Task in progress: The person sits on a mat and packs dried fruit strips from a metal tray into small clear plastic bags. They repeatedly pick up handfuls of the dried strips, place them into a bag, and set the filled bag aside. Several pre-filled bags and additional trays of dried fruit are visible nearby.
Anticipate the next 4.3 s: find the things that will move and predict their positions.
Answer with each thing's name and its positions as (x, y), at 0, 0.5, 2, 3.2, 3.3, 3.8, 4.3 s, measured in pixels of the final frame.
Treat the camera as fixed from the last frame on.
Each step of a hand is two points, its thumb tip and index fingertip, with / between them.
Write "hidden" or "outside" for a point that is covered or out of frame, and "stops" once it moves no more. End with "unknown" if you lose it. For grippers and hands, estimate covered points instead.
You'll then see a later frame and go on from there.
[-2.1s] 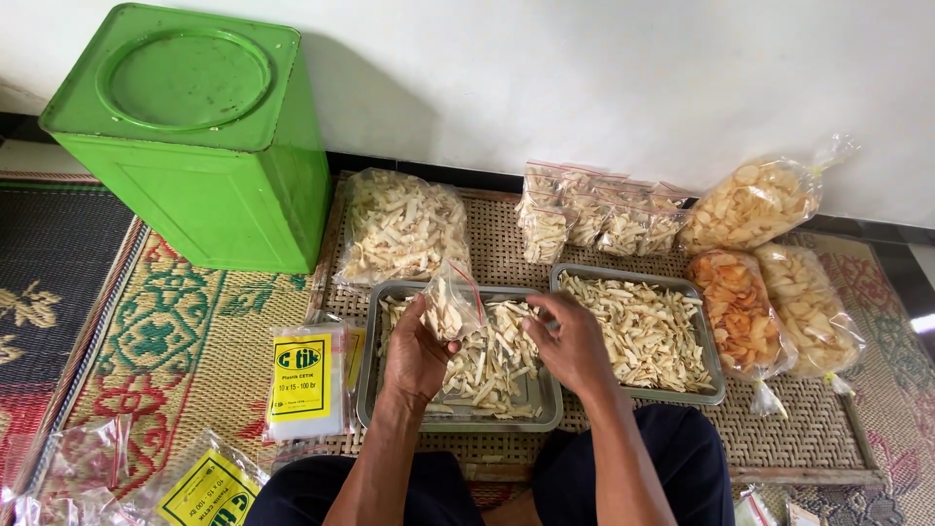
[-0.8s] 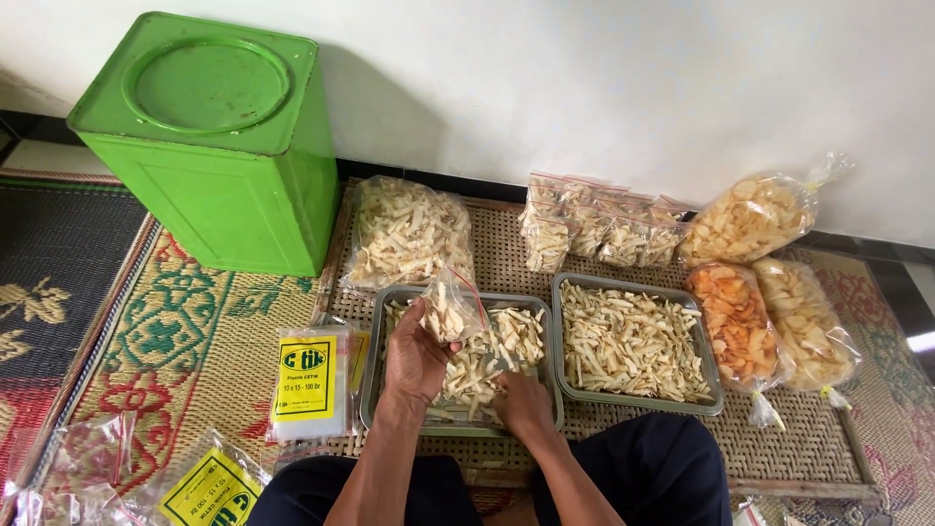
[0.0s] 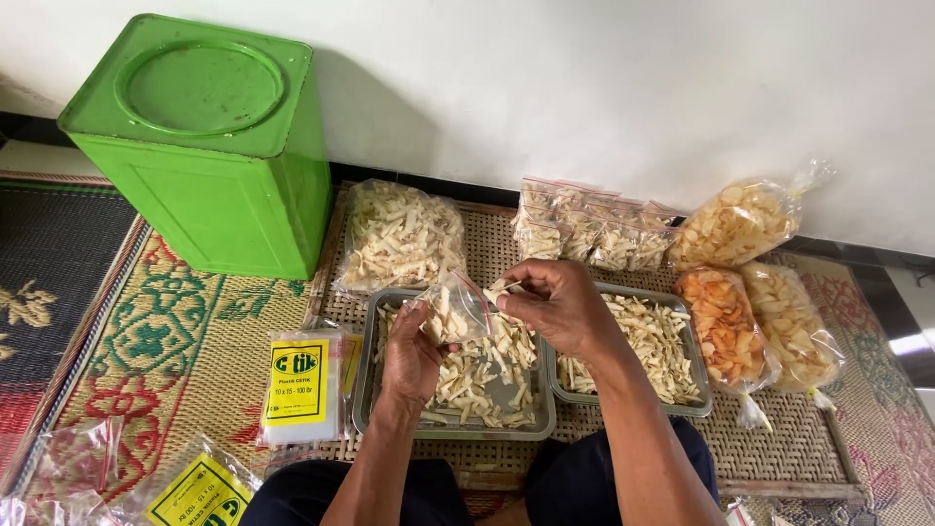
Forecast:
small clear zip bag of dried strips: (453, 313) (456, 311) (453, 297) (472, 314) (473, 312) (470, 330) (467, 327)
left hand: (422, 308)/(424, 309) (424, 309)/(424, 312) (455, 321)/(442, 290) (493, 336)/(479, 317) (489, 334)/(474, 313) (494, 356)/(475, 338) (495, 349)/(480, 322)
right hand: (500, 300)/(500, 285) (496, 307)/(487, 293) (486, 303)/(477, 296) (495, 300)/(487, 305) (496, 302)/(487, 307) (485, 325)/(480, 327) (480, 319)/(480, 313)

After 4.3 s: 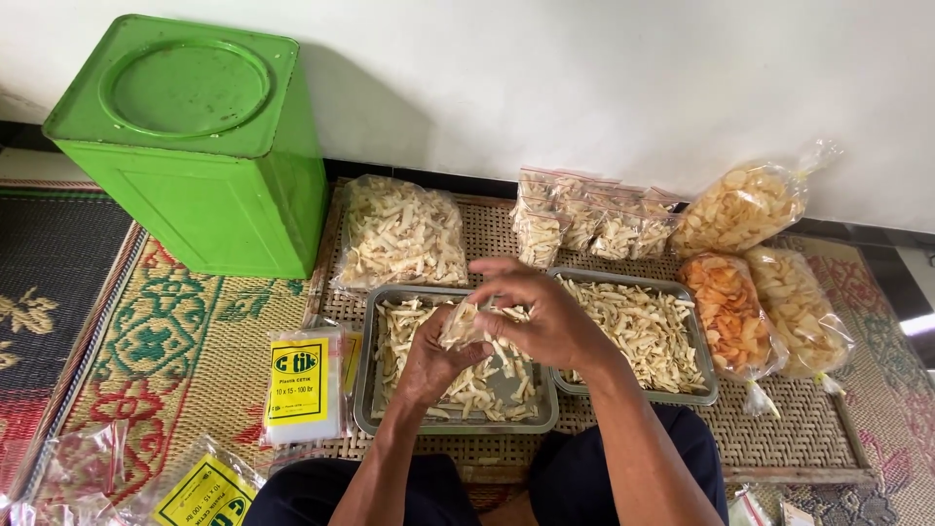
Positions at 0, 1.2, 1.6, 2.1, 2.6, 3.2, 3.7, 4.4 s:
small clear zip bag of dried strips: (462, 326) (460, 322) (469, 327) (471, 330) (479, 339) (477, 339) (480, 313) (528, 338)
pinch of pale dried strips: hidden (509, 349) (520, 290) hidden hidden hidden hidden hidden
left hand: (492, 346)/(476, 320) (487, 343)/(471, 314) (492, 355)/(478, 327) (495, 356)/(483, 329) (487, 360)/(474, 340) (503, 351)/(497, 334) (505, 344)/(504, 303) (538, 367)/(541, 332)
right hand: (473, 318)/(474, 311) (513, 365)/(502, 362) (531, 297)/(517, 297) (525, 298)/(506, 314) (517, 308)/(525, 337) (513, 311)/(513, 339) (494, 291)/(489, 288) (549, 309)/(530, 306)

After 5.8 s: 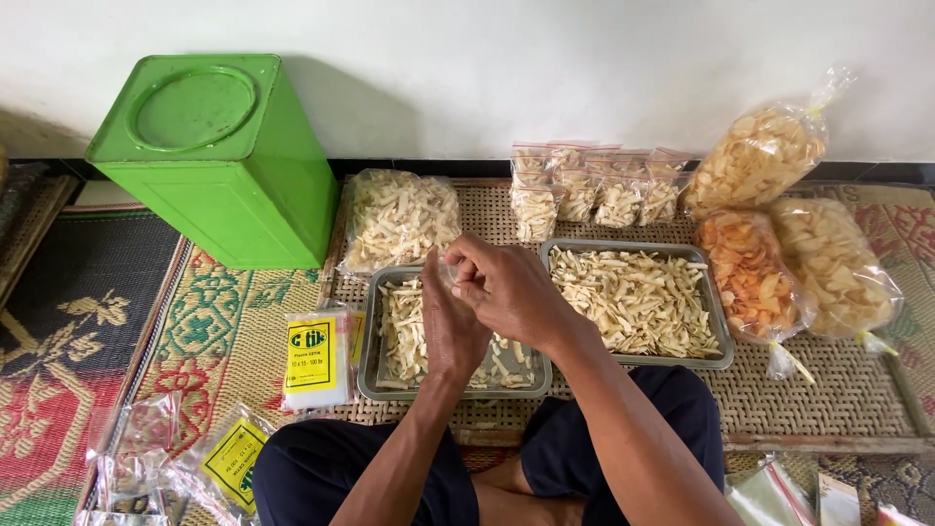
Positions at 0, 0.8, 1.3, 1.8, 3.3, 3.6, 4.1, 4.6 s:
small clear zip bag of dried strips: (459, 281) (402, 326) (410, 329) (417, 332) (431, 327) stops
pinch of long pale dried strips: hidden hidden hidden hidden (496, 309) (475, 276) (434, 296) (442, 310)
left hand: (495, 296)/(439, 254) (435, 322)/(397, 322) (444, 332)/(403, 327) (449, 337)/(410, 325) (461, 332)/(426, 315) stops
right hand: (456, 291)/(451, 273) (497, 442)/(493, 435) (503, 430)/(504, 436) (512, 329)/(513, 317) (502, 322)/(499, 315) (485, 291)/(486, 287) (447, 305)/(445, 297) (454, 314)/(448, 306)

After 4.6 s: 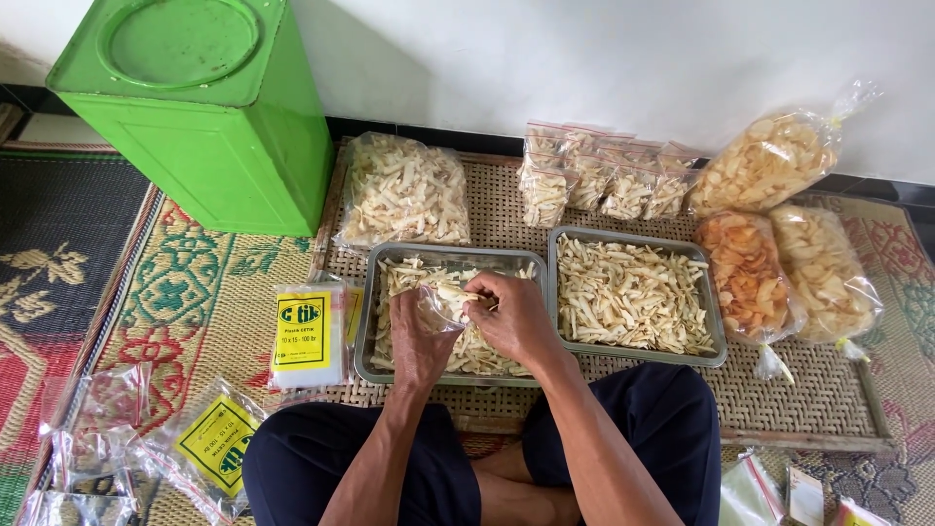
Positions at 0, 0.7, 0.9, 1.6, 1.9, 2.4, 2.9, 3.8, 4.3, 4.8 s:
small clear zip bag of dried strips: (441, 308) (441, 310) (441, 310) (446, 305) (446, 306) (455, 287) (460, 280) (472, 274) (470, 275) (481, 249)
left hand: (460, 321)/(425, 298) (457, 323)/(427, 301) (461, 325)/(429, 298) (463, 321)/(424, 299) (466, 319)/(426, 297) (475, 298)/(436, 276) (484, 294)/(449, 271) (498, 306)/(472, 273) (495, 304)/(477, 279) (504, 281)/(488, 222)
right hand: (470, 301)/(463, 292) (458, 310)/(457, 315) (461, 311)/(458, 316) (471, 296)/(461, 292) (463, 305)/(453, 301) (479, 274)/(470, 275) (470, 286)/(460, 276) (490, 276)/(487, 277) (486, 280)/(480, 280) (494, 230)/(502, 223)

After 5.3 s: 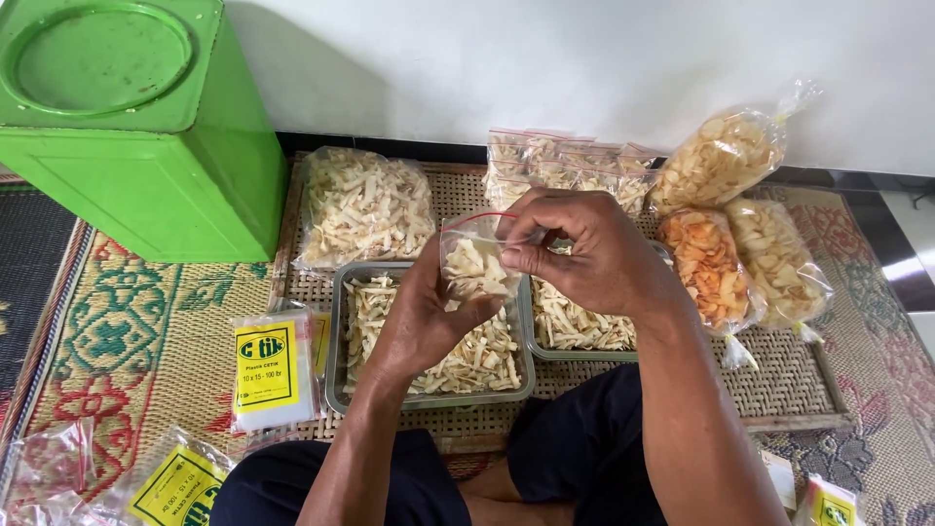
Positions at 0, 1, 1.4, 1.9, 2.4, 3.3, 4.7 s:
small clear zip bag of dried strips: (476, 263) (469, 309) (444, 295) (398, 280) (421, 291) (443, 306) (451, 316)
pinch of pale dried strips: hidden hidden hidden hidden (512, 340) (478, 288) hidden
left hand: (505, 300)/(490, 231) (492, 339)/(480, 300) (458, 315)/(455, 295) (422, 291)/(414, 269) (433, 304)/(433, 291) (456, 323)/(455, 301) (468, 341)/(460, 308)
right hand: (501, 250)/(506, 257) (498, 305)/(494, 300) (497, 286)/(490, 270) (476, 370)/(478, 339) (498, 348)/(502, 342) (475, 286)/(470, 282) (458, 296)/(461, 291)

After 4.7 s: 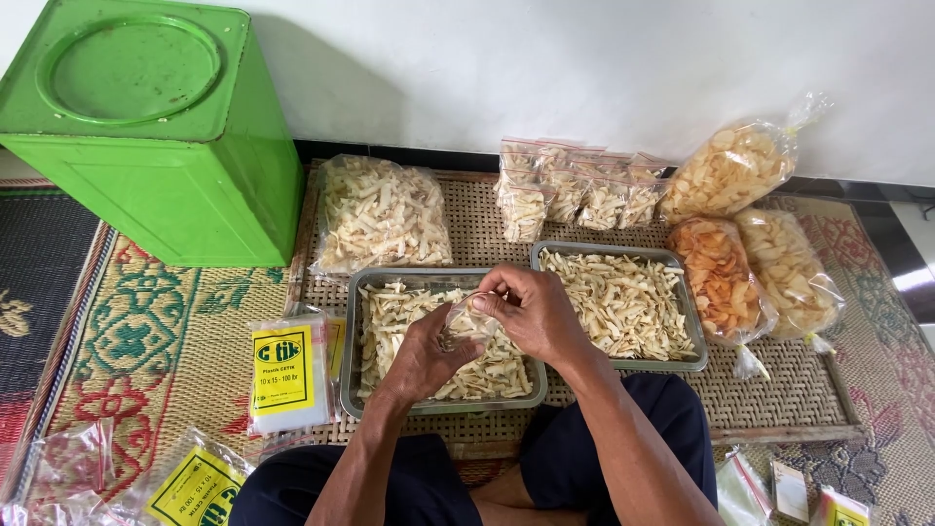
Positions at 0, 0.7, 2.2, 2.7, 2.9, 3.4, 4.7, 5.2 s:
small clear zip bag of dried strips: (467, 320) (465, 315) (470, 329) (471, 320) (466, 320) (461, 313) (437, 307) (439, 308)
left hand: (484, 345)/(475, 313) (483, 342)/(474, 313) (489, 355)/(481, 314) (493, 334)/(490, 314) (482, 331)/(482, 299) (481, 334)/(472, 310) (463, 335)/(446, 300) (461, 333)/(443, 300)
right hand: (475, 301)/(478, 296) (491, 312)/(482, 306) (481, 313)/(464, 311) (487, 315)/(467, 308) (485, 319)/(470, 319) (489, 318)/(483, 317) (487, 373)/(484, 362) (503, 347)/(501, 342)

